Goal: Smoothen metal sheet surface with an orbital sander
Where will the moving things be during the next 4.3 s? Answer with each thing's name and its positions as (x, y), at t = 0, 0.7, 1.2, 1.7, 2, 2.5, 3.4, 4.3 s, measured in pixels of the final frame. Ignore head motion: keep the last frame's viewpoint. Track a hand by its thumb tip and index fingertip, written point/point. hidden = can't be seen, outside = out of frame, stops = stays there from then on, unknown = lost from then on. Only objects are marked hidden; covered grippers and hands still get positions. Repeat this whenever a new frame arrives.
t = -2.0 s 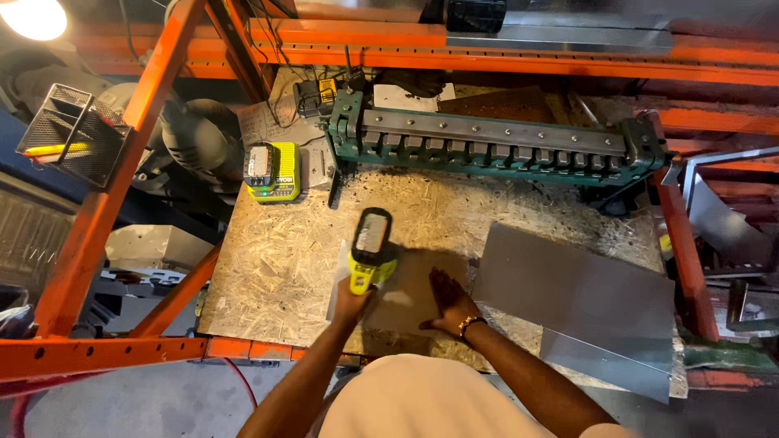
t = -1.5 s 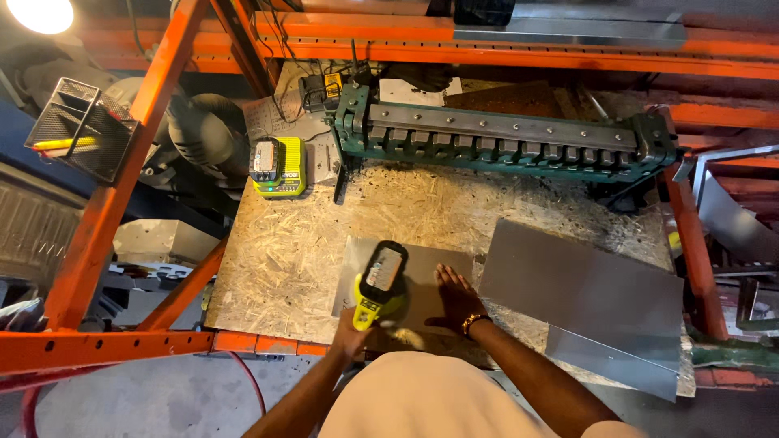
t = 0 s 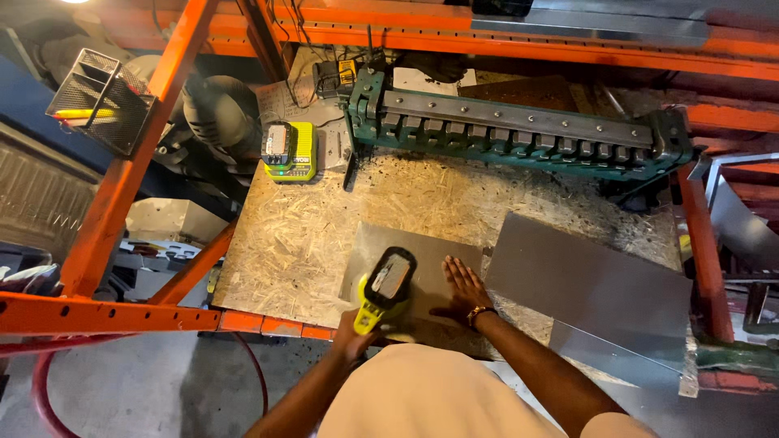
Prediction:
yellow-green cordless orbital sander: (386, 290) (352, 269) (385, 276) (384, 241) (403, 266) (385, 270) (429, 291) (386, 282)
left hand: (381, 323)/(378, 322) (358, 310)/(352, 308) (386, 319)/(382, 313) (389, 281)/(382, 277) (398, 307)/(396, 302) (388, 316)/(383, 303) (419, 335)/(421, 323) (386, 319)/(386, 316)
right hand: (429, 313)/(445, 263) (438, 311)/(442, 264) (432, 318)/(441, 264) (443, 317)/(457, 260) (441, 315)/(456, 260) (445, 318)/(455, 259) (445, 319)/(453, 258) (438, 325)/(454, 259)

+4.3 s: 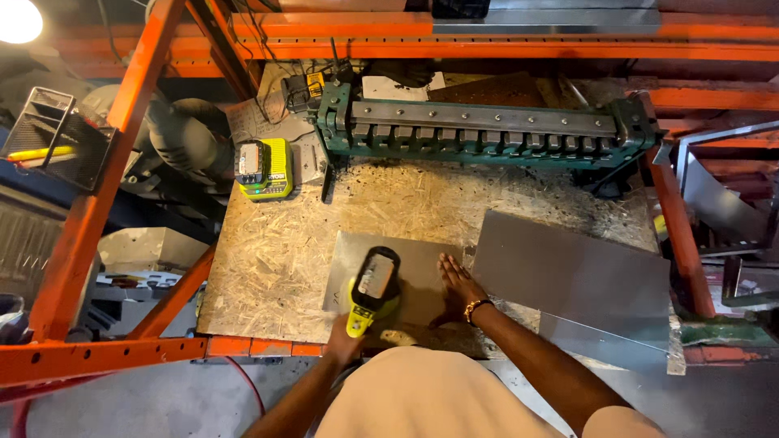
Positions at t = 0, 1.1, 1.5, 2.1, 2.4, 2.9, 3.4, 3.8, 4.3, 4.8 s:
yellow-green cordless orbital sander: (372, 291) (381, 282) (407, 277) (423, 240) (443, 250) (415, 235) (356, 245) (336, 274) (343, 285) (374, 246)
small rectangular metal sheet: (394, 279) (393, 279) (392, 276) (400, 284) (396, 285) (393, 287) (393, 291) (387, 284) (374, 275) (373, 275)
left hand: (376, 329)/(376, 325) (381, 324)/(379, 318) (404, 317)/(401, 311) (424, 278)/(419, 276) (437, 283)/(431, 280) (405, 271)/(405, 267) (351, 285)/(349, 281) (327, 315)/(324, 310) (329, 325)/(328, 320) (362, 286)/(363, 279)
right hand: (429, 329)/(439, 261) (424, 319)/(437, 262) (426, 314)/(436, 266) (452, 310)/(455, 303) (449, 299)/(448, 299) (424, 314)/(432, 293) (398, 316)/(440, 291) (382, 300)/(430, 266) (386, 266)/(403, 244) (369, 313)/(399, 285)

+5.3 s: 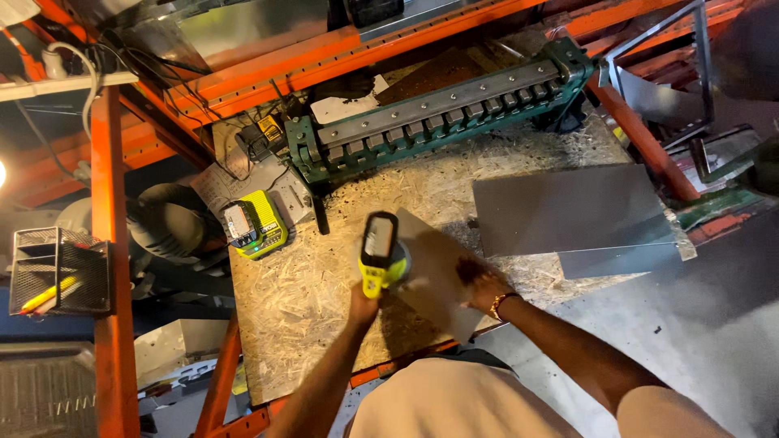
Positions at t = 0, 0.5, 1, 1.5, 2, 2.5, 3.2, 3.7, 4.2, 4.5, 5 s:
yellow-green cordless orbital sander: (381, 253) (430, 283) (460, 281) (413, 243) (381, 257) (426, 278) (422, 255) (381, 254) (366, 253) (350, 267) (375, 305)
small rectangular metal sheet: (426, 270) (428, 274) (426, 271) (423, 280) (424, 284) (413, 286) (413, 290) (413, 290) (417, 290) (408, 294) (410, 287)
left hand: (389, 291)/(386, 284) (424, 324)/(426, 321) (455, 316)/(451, 316) (418, 277)/(414, 275) (398, 295)/(392, 293) (432, 317)/(427, 315) (434, 290)/(428, 288) (400, 290)/(395, 287) (379, 290)/(374, 286) (366, 305)/(359, 301) (392, 343)/(387, 340)
right hand: (457, 304)/(465, 279) (450, 333)/(486, 284) (452, 335)/(484, 285) (458, 333)/(479, 279) (462, 331)/(473, 274) (466, 324)/(463, 266) (471, 288)/(464, 266) (466, 329)/(469, 279) (461, 328)/(464, 269) (463, 324)/(463, 267) (460, 326)/(458, 261)

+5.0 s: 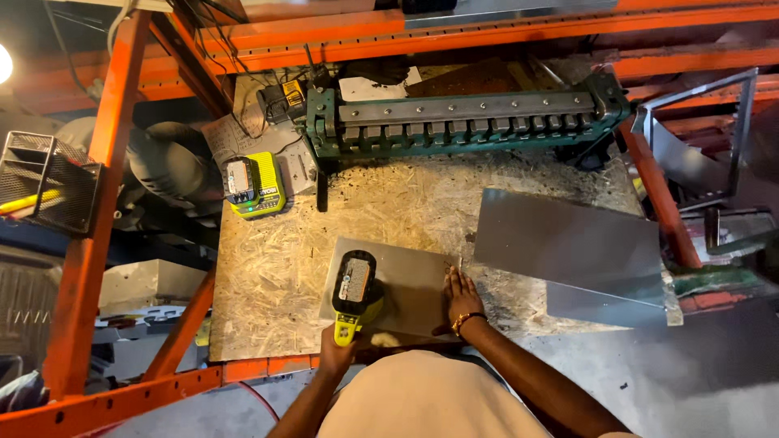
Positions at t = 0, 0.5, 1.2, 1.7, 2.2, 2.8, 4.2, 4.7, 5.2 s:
yellow-green cordless orbital sander: (354, 296) (358, 280) (384, 271) (406, 287) (398, 272) (412, 270) (419, 236) (409, 240) (407, 243)
left hand: (361, 337)/(357, 333) (367, 319)/(363, 315) (391, 310)/(385, 309) (406, 326)/(403, 325) (405, 310)/(400, 310) (411, 310)/(408, 308) (422, 275)/(418, 272) (412, 278)/(408, 275) (412, 281)/(407, 277)
right hand: (432, 337)/(447, 273) (438, 330)/(448, 274) (438, 335)/(445, 272) (438, 333)/(442, 267) (441, 320)/(445, 297) (442, 320)/(446, 300) (451, 312)/(453, 277) (448, 297)/(459, 261) (425, 310)/(461, 258)

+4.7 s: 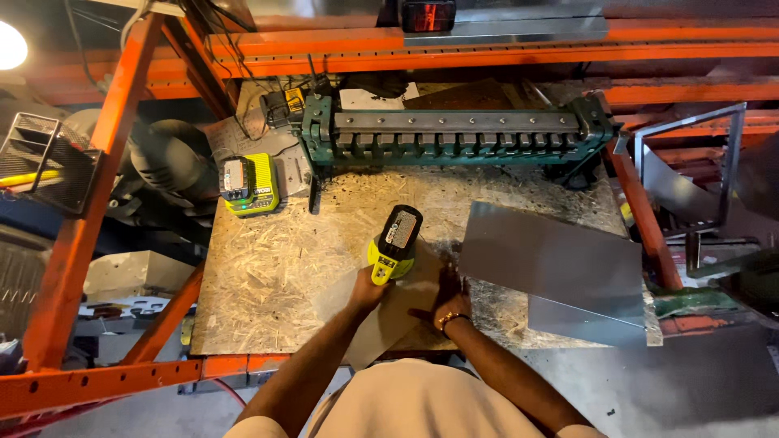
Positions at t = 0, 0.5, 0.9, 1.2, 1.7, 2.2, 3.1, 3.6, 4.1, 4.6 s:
right hand: (429, 303)/(442, 268) (407, 315)/(445, 266) (407, 314)/(444, 265) (405, 319)/(443, 267) (408, 314)/(443, 263) (406, 314)/(443, 265) (406, 311)/(443, 265) (406, 311)/(445, 266) (407, 312)/(446, 269) (414, 304)/(450, 264)

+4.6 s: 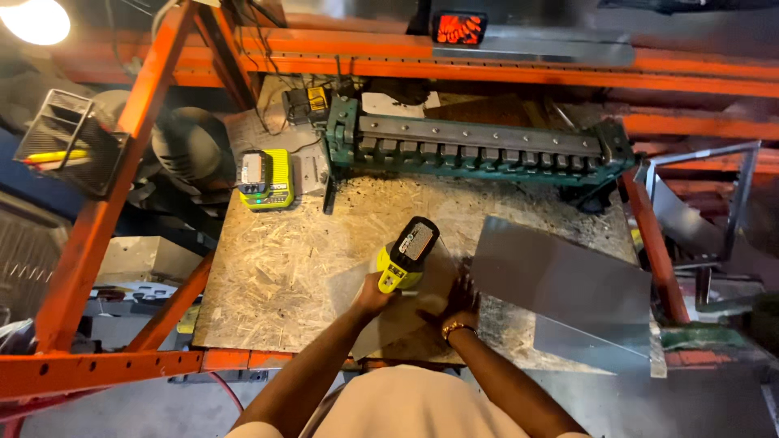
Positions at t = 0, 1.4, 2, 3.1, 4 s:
yellow-green cordless orbital sander: (407, 254) (348, 273) (388, 273) (394, 247) (388, 245)
left hand: (403, 291)/(400, 285) (346, 309)/(345, 306) (387, 311)/(385, 307) (394, 286)/(393, 281) (387, 285)/(386, 280)
right hand: (419, 312)/(459, 275) (413, 308)/(433, 276) (413, 309)/(427, 272) (426, 304)/(420, 269) (392, 322)/(423, 273)

